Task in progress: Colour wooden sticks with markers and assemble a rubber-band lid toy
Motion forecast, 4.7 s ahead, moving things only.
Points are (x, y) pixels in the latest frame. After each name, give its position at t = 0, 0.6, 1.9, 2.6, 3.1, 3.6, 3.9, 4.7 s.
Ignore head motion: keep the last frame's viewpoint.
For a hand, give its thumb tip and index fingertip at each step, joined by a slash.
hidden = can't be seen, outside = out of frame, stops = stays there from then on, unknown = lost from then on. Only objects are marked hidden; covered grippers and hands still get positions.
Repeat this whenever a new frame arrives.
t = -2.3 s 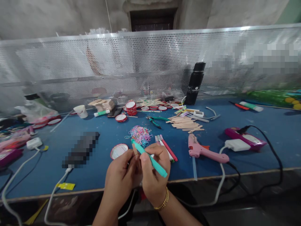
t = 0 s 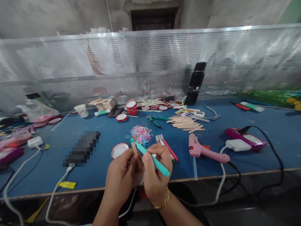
teal marker: (152, 159) (151, 159) (153, 158) (153, 159) (154, 152) (212, 172) (192, 162) (158, 140)
translucent teal marker cap: hidden hidden hidden hidden hidden (154, 149) (154, 149) (157, 135)
left hand: (138, 154)/(135, 167) (138, 154)/(138, 165) (138, 155)/(136, 166) (138, 155)/(136, 166) (138, 154)/(138, 163) (137, 151)/(139, 160) (136, 153)/(139, 164) (136, 153)/(138, 166)
right hand: (149, 154)/(147, 155) (147, 153)/(146, 154) (149, 152)/(148, 153) (149, 153)/(148, 153) (147, 151)/(145, 147) (208, 173)/(204, 163) (194, 168)/(183, 158) (151, 147)/(156, 151)

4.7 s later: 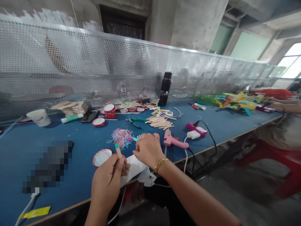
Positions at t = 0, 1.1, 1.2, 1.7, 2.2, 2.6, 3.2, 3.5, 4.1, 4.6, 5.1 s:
teal marker: (140, 142) (155, 126) (156, 125) (162, 142) (159, 143) (153, 140) (153, 139) stops
translucent teal marker cap: (139, 137) (146, 137) (147, 138) (147, 138) (147, 138) (145, 135) (146, 132) stops
right hand: (134, 149)/(139, 152) (148, 131)/(150, 134) (155, 130)/(152, 130) (163, 142)/(163, 144) (161, 143)/(160, 144) (154, 142)/(154, 141) (153, 141)/(155, 142) (149, 144)/(153, 147) (149, 142)/(151, 145) (153, 142)/(155, 145) (154, 146)/(151, 150)

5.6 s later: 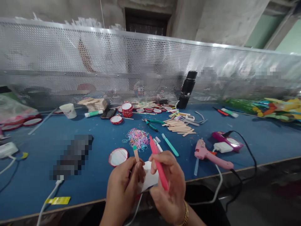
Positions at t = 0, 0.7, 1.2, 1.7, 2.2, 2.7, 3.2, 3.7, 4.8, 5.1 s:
right hand: (152, 182)/(153, 162) (154, 159)/(151, 159) (152, 161)/(152, 167) (151, 160)/(151, 166) (153, 160)/(153, 166) stops

